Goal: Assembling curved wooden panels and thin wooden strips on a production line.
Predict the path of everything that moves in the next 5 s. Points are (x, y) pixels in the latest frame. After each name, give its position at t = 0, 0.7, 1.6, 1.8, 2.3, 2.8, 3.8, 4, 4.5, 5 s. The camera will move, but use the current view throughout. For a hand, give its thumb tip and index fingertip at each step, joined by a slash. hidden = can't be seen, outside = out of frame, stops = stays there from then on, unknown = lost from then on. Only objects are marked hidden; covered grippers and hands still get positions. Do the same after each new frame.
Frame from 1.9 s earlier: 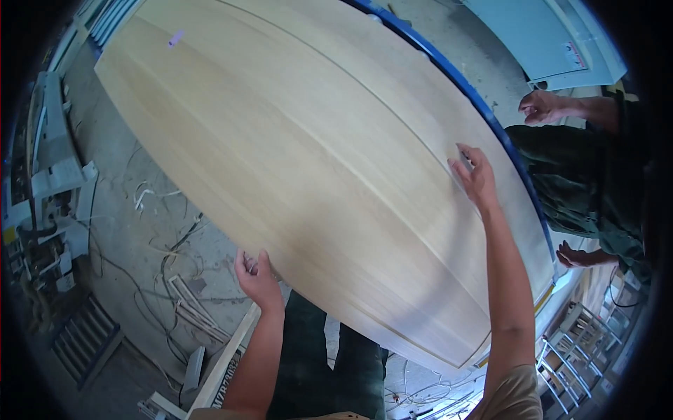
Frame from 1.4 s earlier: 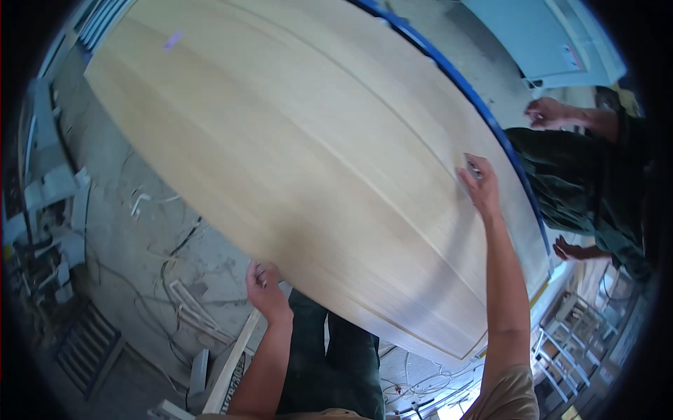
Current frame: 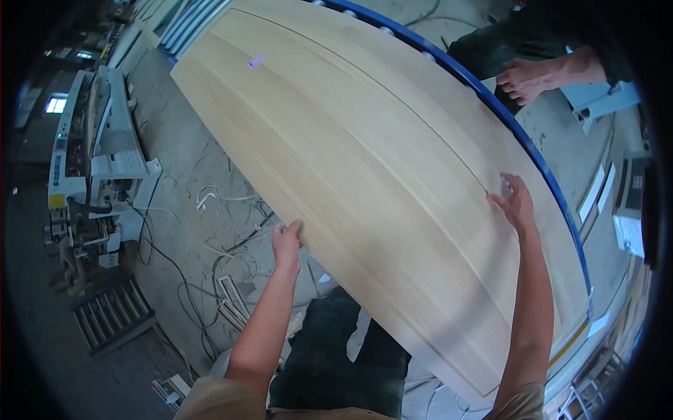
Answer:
arched wooden door panel: (352, 194) (287, 108) (266, 105) (266, 103) (258, 90) (306, 104) (472, 368) (473, 366) (473, 361) (479, 361)
left hand: (298, 221)/(295, 220) (206, 112)/(205, 117) (203, 107)/(200, 107) (203, 108)/(200, 108) (207, 112)/(201, 113) (241, 143)/(229, 130) (519, 364)/(531, 366) (514, 368)/(523, 371) (518, 361)/(526, 361) (517, 364)/(524, 364)
right hand: (496, 199)/(508, 177) (338, 43)/(351, 28) (305, 31)/(325, 17) (304, 32)/(324, 18) (302, 36)/(316, 18) (380, 237)/(405, 227) (462, 396)/(458, 396) (463, 393)/(460, 393) stops

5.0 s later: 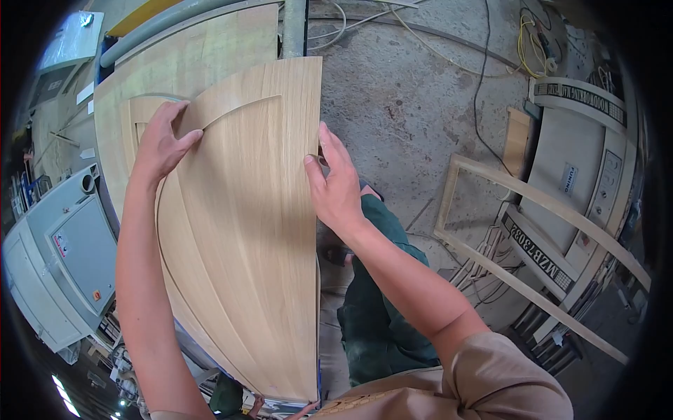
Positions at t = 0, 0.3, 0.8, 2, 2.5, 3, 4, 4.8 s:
arched wooden door panel: (242, 278) (240, 275) (246, 267) (237, 350) (241, 350) (208, 334) (222, 298) (226, 333)
left hand: (196, 131)/(186, 105) (196, 132)/(186, 104) (201, 129)/(188, 104) (231, 319)/(220, 326) (232, 318)/(220, 326) (190, 302)/(170, 305) (177, 287)/(166, 282) (202, 325)/(189, 321)
right hand: (313, 158)/(326, 124) (313, 159)/(325, 125) (325, 125)/(341, 91) (270, 63)/(266, 37) (275, 58)/(269, 35) (187, 141)/(157, 121) (162, 212)/(143, 206) (215, 289)/(196, 285)

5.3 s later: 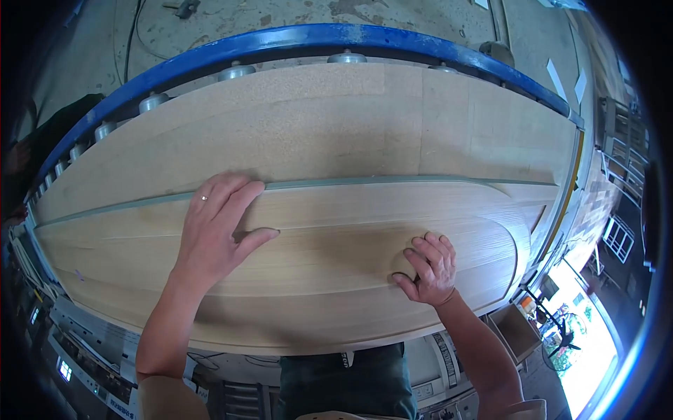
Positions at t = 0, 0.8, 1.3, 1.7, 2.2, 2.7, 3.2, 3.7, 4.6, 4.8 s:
arched wooden door panel: (273, 262) (260, 264) (198, 383) (272, 405) (281, 371) (283, 370) (284, 355) (280, 352) outside outside
left hand: (267, 234)/(258, 186) (272, 230)/(264, 186) (277, 249)/(234, 226) (323, 347)/(308, 346) (358, 341)/(337, 342) (361, 341)/(336, 344) (352, 336)/(322, 345) (354, 333)/(323, 344) (355, 349)/(323, 357) (347, 374)/(329, 377)
right hand: (396, 275)/(409, 252) (399, 271)/(410, 248) (408, 247)/(415, 225) (399, 250)/(409, 226) (406, 249)/(421, 215) (409, 243)/(426, 209) (342, 178)/(319, 124) (337, 174)/(321, 115) (348, 206)/(325, 178) (413, 309)/(401, 297)

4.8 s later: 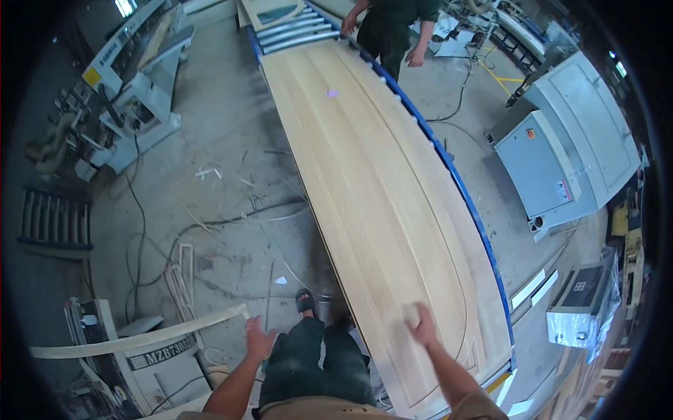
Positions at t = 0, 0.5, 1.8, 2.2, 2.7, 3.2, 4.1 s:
left hand: (277, 330)/(260, 315) (246, 313)/(242, 308) (225, 283)/(225, 284) (236, 307)/(232, 307) (270, 283)/(268, 284) (258, 302)/(256, 303) (256, 302)/(255, 302)
right hand: (409, 321)/(421, 304) (392, 384)/(392, 385) (364, 355)/(362, 354) (387, 378)/(383, 378) (381, 380)/(379, 379) stops

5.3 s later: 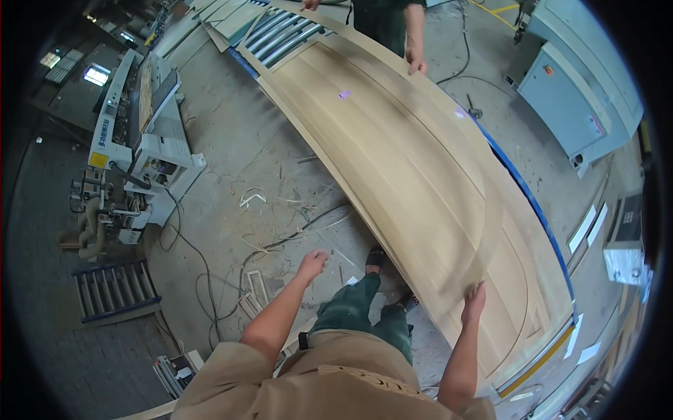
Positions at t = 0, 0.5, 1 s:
thin arched wooden frame: (373, 131) (396, 138) (412, 151)
left hand: (328, 254)/(330, 255) (356, 165)/(356, 174) (372, 180)/(356, 181)
right hand: (485, 282)/(477, 279) (500, 315)/(493, 319) (507, 321)/(501, 328)

